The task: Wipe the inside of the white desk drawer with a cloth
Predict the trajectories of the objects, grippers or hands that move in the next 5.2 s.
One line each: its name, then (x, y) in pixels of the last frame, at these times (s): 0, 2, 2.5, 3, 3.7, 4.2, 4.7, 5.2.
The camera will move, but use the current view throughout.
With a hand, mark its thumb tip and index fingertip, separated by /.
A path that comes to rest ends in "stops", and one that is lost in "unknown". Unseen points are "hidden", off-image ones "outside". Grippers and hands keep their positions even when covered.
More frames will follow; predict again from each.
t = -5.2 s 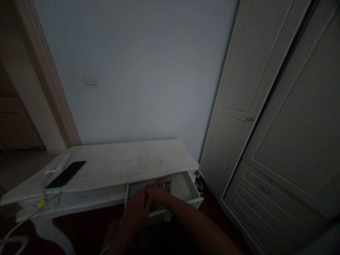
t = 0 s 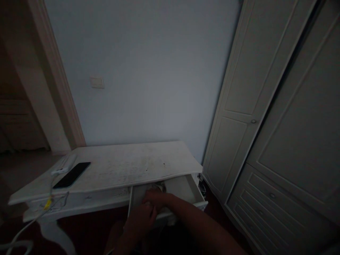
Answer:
patterned cloth: (160, 188) hidden (139, 197) (154, 199) (176, 202) (169, 188) (157, 195) (157, 197)
white desk drawer: (168, 198) (168, 198) (168, 198) (168, 203) (166, 214) (167, 211) stops
left hand: (153, 208)/(152, 214) (154, 209)/(153, 216) (157, 211)/(153, 219) (155, 237)/(154, 235) outside/(158, 249) (161, 236)/(160, 240) unknown

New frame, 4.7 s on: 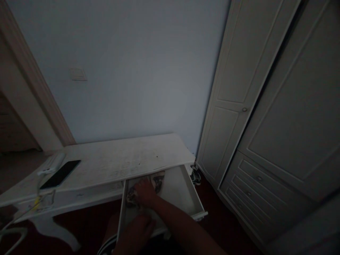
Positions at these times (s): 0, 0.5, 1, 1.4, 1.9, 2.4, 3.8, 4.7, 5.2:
patterned cloth: (151, 186) (152, 187) (152, 187) (152, 190) (166, 190) (175, 191) (157, 192) (152, 191) (152, 190)
right hand: (132, 198)/(135, 188) (132, 212)/(134, 198) (136, 216)/(135, 206) (138, 216)/(138, 214) (158, 220)/(154, 212) (164, 220)/(161, 208) (141, 221)/(139, 214) (137, 216)/(135, 213) (136, 217)/(133, 213)

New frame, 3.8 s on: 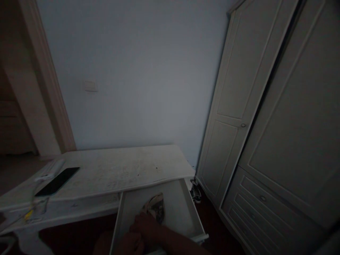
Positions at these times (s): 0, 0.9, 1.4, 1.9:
right hand: (135, 244)/(133, 234) (131, 237)/(128, 232) (129, 238)/(127, 232) (130, 235)/(126, 232)

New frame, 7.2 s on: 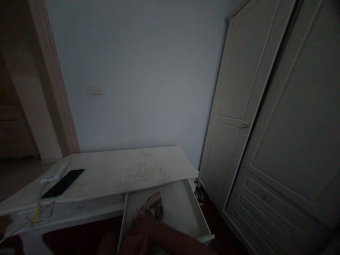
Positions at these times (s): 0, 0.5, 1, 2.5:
patterned cloth: (152, 208) (151, 210) (151, 210) (162, 201)
right hand: (134, 239)/(130, 235) (132, 243)/(134, 239) (133, 244)/(136, 240) (150, 207)/(151, 197)

